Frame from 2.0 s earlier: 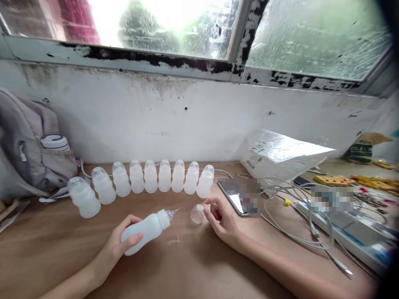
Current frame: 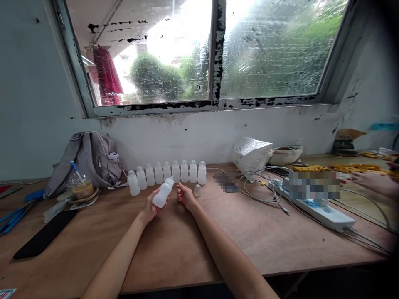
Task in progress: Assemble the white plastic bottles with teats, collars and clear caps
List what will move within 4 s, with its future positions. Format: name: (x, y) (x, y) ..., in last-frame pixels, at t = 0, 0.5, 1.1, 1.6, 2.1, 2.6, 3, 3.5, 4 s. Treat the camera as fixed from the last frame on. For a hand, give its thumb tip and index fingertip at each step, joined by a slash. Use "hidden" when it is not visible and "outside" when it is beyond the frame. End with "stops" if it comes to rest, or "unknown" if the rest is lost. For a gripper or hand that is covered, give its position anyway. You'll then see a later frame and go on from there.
white plastic bottle: (162, 195) (166, 201) (167, 204) (113, 189) (125, 191) stops
white screw collar: (169, 183) (174, 191) (176, 193) (177, 192) (177, 195) (173, 194) (166, 198) (164, 199) (165, 195)
clear silicone teat: (172, 179) (178, 188) (179, 190) (181, 193) hidden hidden hidden hidden (167, 194)
left hand: (160, 189)/(165, 191) (166, 193)/(171, 197) (168, 196)/(171, 199) (120, 188)/(110, 189) (130, 192)/(121, 187) (145, 190)/(145, 184) (168, 202)/(169, 193) (165, 199)/(166, 190) (165, 199)/(166, 190)
right hand: (179, 182)/(178, 186) (180, 183)/(180, 188) (181, 185)/(179, 186) (181, 185)/(178, 186) (178, 187)/(178, 189) (175, 190)/(175, 191) (168, 195)/(166, 197) (168, 197)/(163, 193) (171, 196)/(167, 191)

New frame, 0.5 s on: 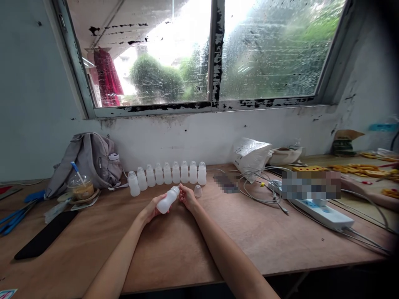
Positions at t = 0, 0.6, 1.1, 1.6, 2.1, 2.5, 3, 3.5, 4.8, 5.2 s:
white plastic bottle: (166, 202) (168, 205) (114, 190) (126, 192) stops
white screw collar: (175, 192) (176, 193) (177, 193) (177, 196) (174, 195) (167, 199) (165, 200) (165, 196) (153, 194) (153, 194)
clear silicone teat: (179, 189) (180, 191) (181, 194) hidden hidden hidden hidden (167, 195) (177, 193) (177, 193)
white plastic bottle: (134, 186) (134, 186) (134, 186) (134, 186) (134, 186) (134, 186) (134, 186) (134, 186) (136, 186) (142, 178)
clear bottle cap: (132, 175) (132, 175) (132, 175) (132, 175) (132, 175) (132, 175) (132, 175) (132, 175) (133, 175) (139, 167)
white screw collar: (133, 179) (133, 179) (133, 179) (133, 179) (133, 179) (133, 179) (133, 179) (133, 179) (134, 179) (139, 171)
left hand: (166, 194)/(171, 198) (169, 197)/(171, 200) (121, 190)/(111, 190) (131, 193)/(122, 188) (146, 191)/(145, 185) (168, 203)/(170, 194) (166, 200)/(167, 191) (166, 200)/(167, 191) (136, 174)/(130, 169) (143, 168)/(138, 162)
right hand: (180, 184)/(180, 189) (181, 186)/(179, 187) (181, 186)/(179, 187) (178, 188)/(178, 190) (176, 191)/(176, 192) (168, 196)/(167, 198) (168, 198)/(164, 194) (171, 197)/(167, 192) (188, 188)/(188, 185) (189, 189)/(190, 186)

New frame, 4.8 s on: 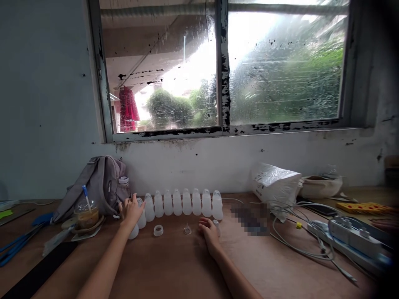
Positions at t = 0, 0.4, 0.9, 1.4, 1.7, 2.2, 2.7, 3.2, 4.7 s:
white plastic bottle: (141, 216) (150, 207) (184, 239) (192, 247) (192, 247) (192, 250) (192, 251) (192, 252) (189, 263)
clear bottle cap: (139, 202) (146, 194) (180, 222) (195, 222) (195, 222) (221, 210) (205, 223) (210, 223) (214, 227)
white screw collar: (140, 207) (147, 199) (181, 228) (193, 230) (193, 229) (193, 232) stops
left hand: (142, 202)/(136, 195) (150, 197)/(145, 189) (185, 230)/(179, 216) (198, 239)/(195, 230) (198, 237)/(194, 226) (197, 241)/(196, 241) (198, 241)/(195, 241) (197, 243)/(195, 240) (194, 253)/(198, 251)
right hand: (200, 224)/(200, 220) (202, 225)/(202, 221) (199, 219)/(195, 220) (192, 219)/(189, 222) (193, 219)/(190, 220) (217, 206)/(217, 201) (204, 222)/(205, 216) (208, 225)/(211, 221) (187, 227)/(189, 231)

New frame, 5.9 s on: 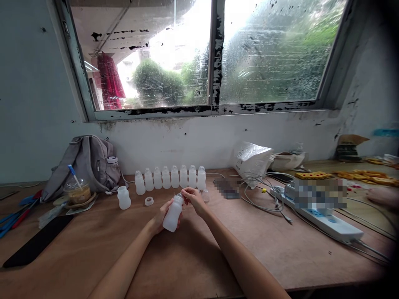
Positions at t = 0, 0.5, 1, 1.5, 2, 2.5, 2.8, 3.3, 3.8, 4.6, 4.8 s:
white plastic bottle: (173, 216) (172, 217) (173, 218) (174, 211) (169, 205) (167, 202) (141, 184) (134, 189) stops
white screw collar: (178, 200) (178, 200) (180, 199) (183, 196) (182, 201) (183, 202) (181, 204) (181, 205) (180, 209) (179, 209) (177, 205)
clear silicone teat: (181, 195) (181, 195) (182, 194) (187, 193) (186, 198) (187, 199) (185, 201) (184, 202) (180, 202) stops
left hand: (173, 199)/(184, 206) (173, 200)/(183, 208) (175, 201)/(184, 211) (177, 205)/(177, 198) (172, 207)/(170, 191) (171, 204)/(168, 194) (145, 183)/(138, 177) (139, 187)/(133, 181) (138, 189)/(133, 184) (150, 191)/(147, 179) (177, 209)/(175, 192)
right hand: (182, 191)/(182, 195) (183, 190)/(182, 195) (183, 190)/(180, 191) (187, 189)/(186, 189) (186, 193)/(184, 193) (187, 194)/(185, 195) (184, 196)/(183, 197) (183, 198)/(182, 199) (179, 202)/(178, 203) stops

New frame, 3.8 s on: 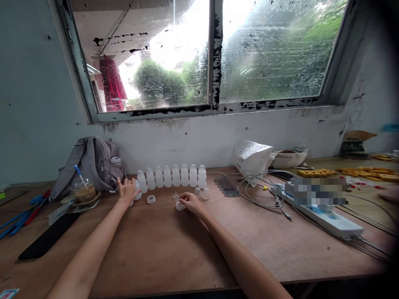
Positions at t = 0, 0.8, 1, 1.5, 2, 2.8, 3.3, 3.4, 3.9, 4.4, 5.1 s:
white screw collar: (180, 206) (180, 206) (178, 202) (177, 202) (167, 200) (159, 198) (158, 198) (154, 199) stops
white plastic bottle: (142, 183) (142, 183) (142, 183) (142, 183) (142, 183) (142, 183) (142, 183) (142, 183) (142, 183) (142, 183) (156, 194)
clear bottle cap: (140, 174) (140, 174) (140, 174) (140, 174) (140, 174) (140, 174) (140, 174) (140, 174) (140, 174) (140, 174) (155, 180)
white collar with clear teat: (141, 177) (141, 177) (141, 177) (141, 177) (141, 177) (141, 177) (141, 177) (141, 177) (141, 177) (141, 177) (155, 184)
left hand: (140, 188)/(136, 183) (152, 189)/(149, 178) (178, 207)/(176, 191) (179, 206)/(179, 197) (169, 202)/(165, 196) (160, 200)/(159, 198) (162, 203)/(162, 193) (162, 203)/(161, 194) (159, 202)/(156, 195) (152, 185)/(150, 176) (156, 183)/(155, 175)
right hand: (180, 199)/(179, 200) (179, 203)/(179, 202) (180, 201)/(178, 199) (182, 203)/(177, 200) (188, 200)/(184, 194) (183, 201)/(180, 198) (182, 202)/(180, 199) (182, 202)/(180, 199) (181, 202)/(178, 199) (181, 201)/(179, 199) (184, 197)/(181, 196)

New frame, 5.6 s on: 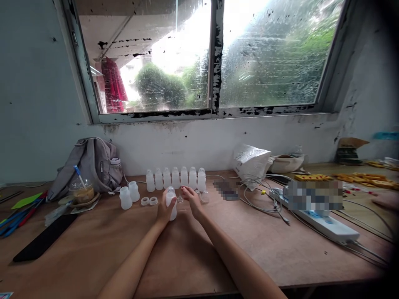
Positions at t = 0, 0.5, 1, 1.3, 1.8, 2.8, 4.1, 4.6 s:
white plastic bottle: (171, 206) (178, 209) (179, 207) (178, 209) (176, 210) (178, 216) (168, 216) (163, 202)
clear bottle cap: (171, 192) (177, 194) (179, 191) (197, 162) (190, 193) hidden hidden hidden
white collar with clear teat: (171, 196) (177, 199) (178, 196) (177, 197) (176, 198) (178, 199) (180, 196) (183, 201)
left hand: (174, 197)/(170, 189) (184, 204)/(181, 193) (184, 204)/(182, 195) (183, 205)/(182, 202) (181, 205)/(180, 201) (184, 214)/(184, 210) (172, 201)/(180, 210) (165, 196)/(165, 192)
right hand: (184, 189)/(181, 187) (177, 193)/(174, 191) (181, 189)/(177, 186) (202, 159)/(199, 153) (190, 193)/(187, 188) (171, 198)/(174, 199) (184, 188)/(182, 191) (185, 194)/(184, 197)

